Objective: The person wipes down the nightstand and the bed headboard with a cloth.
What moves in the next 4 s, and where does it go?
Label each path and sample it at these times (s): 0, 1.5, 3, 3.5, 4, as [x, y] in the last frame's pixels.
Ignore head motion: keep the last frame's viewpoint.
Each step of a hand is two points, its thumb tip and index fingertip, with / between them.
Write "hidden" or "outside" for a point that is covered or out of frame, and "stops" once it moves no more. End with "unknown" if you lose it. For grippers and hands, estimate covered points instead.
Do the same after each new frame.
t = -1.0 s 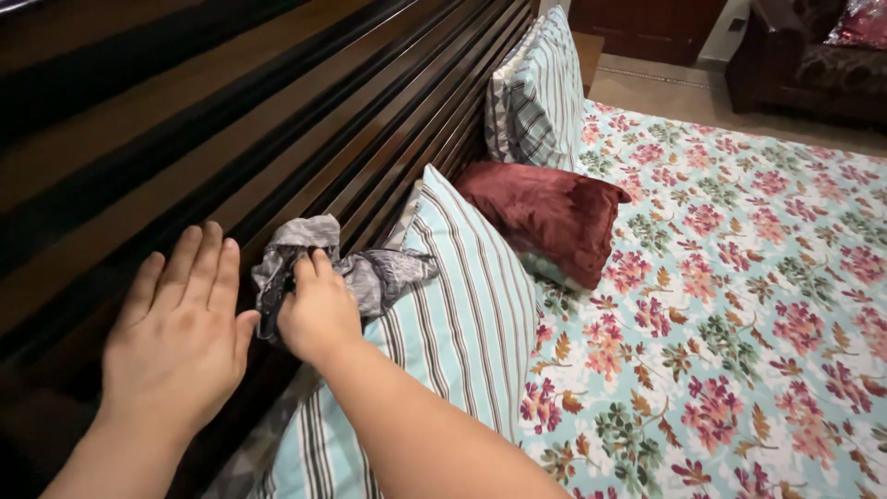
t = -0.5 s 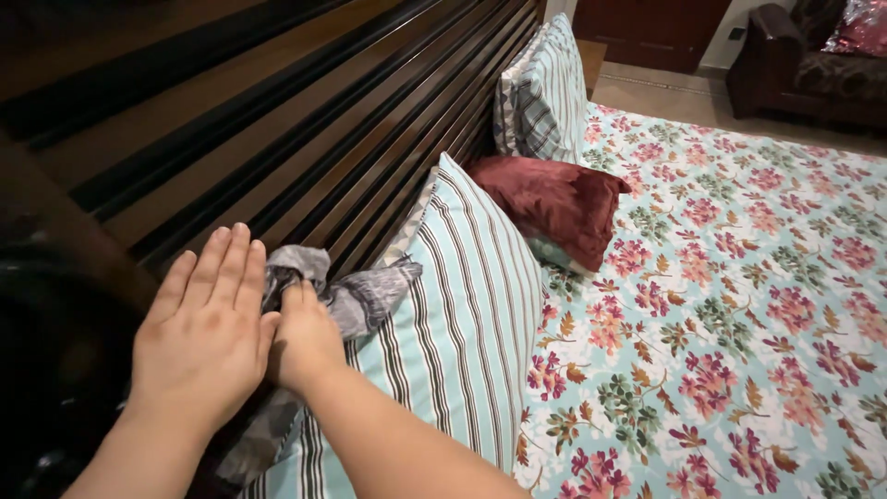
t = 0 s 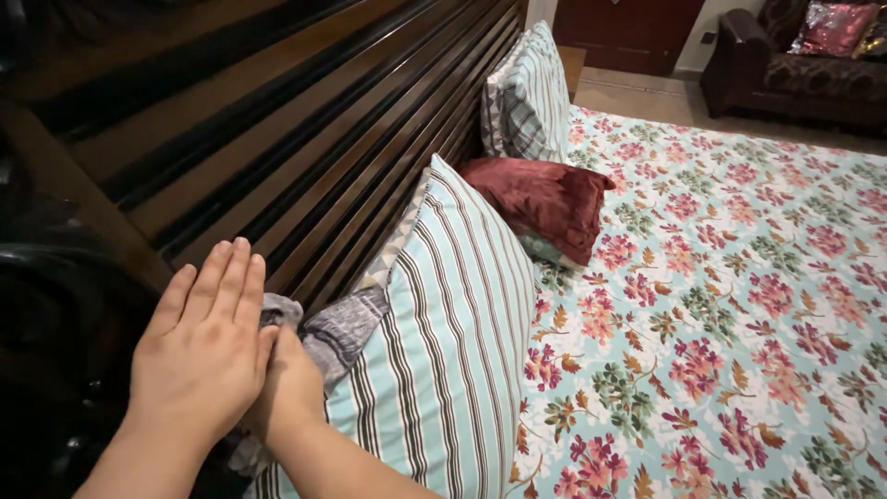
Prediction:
grey patterned cloth: [319, 330] [366, 212] [403, 188] [386, 219] [361, 266]
left hand: [270, 325]/[250, 258] [370, 213]/[346, 169] [392, 198]/[366, 154] [380, 215]/[358, 168] [345, 268]/[324, 219]
right hand: [246, 351]/[270, 336] [386, 207]/[378, 213] [390, 204]/[410, 177] [362, 240]/[380, 228] [326, 300]/[348, 280]

